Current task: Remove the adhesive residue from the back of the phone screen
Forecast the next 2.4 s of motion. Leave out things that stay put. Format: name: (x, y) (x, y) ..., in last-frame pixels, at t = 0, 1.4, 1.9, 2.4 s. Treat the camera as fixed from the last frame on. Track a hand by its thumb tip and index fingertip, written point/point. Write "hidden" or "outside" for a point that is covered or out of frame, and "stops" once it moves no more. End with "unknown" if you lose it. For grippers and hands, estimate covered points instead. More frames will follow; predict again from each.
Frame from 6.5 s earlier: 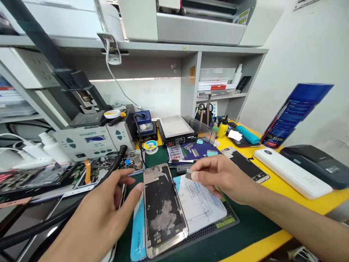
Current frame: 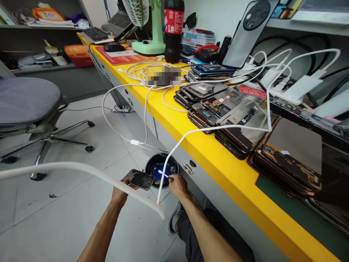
phone screen with adhesive residue: hidden (143, 180) (142, 177) (138, 172)
small white-headed brush: (165, 175) (168, 177) (169, 174) (172, 176)
right hand: (164, 178)/(166, 175) (169, 177)/(170, 176) (167, 178)/(169, 177) (168, 187)/(169, 181)

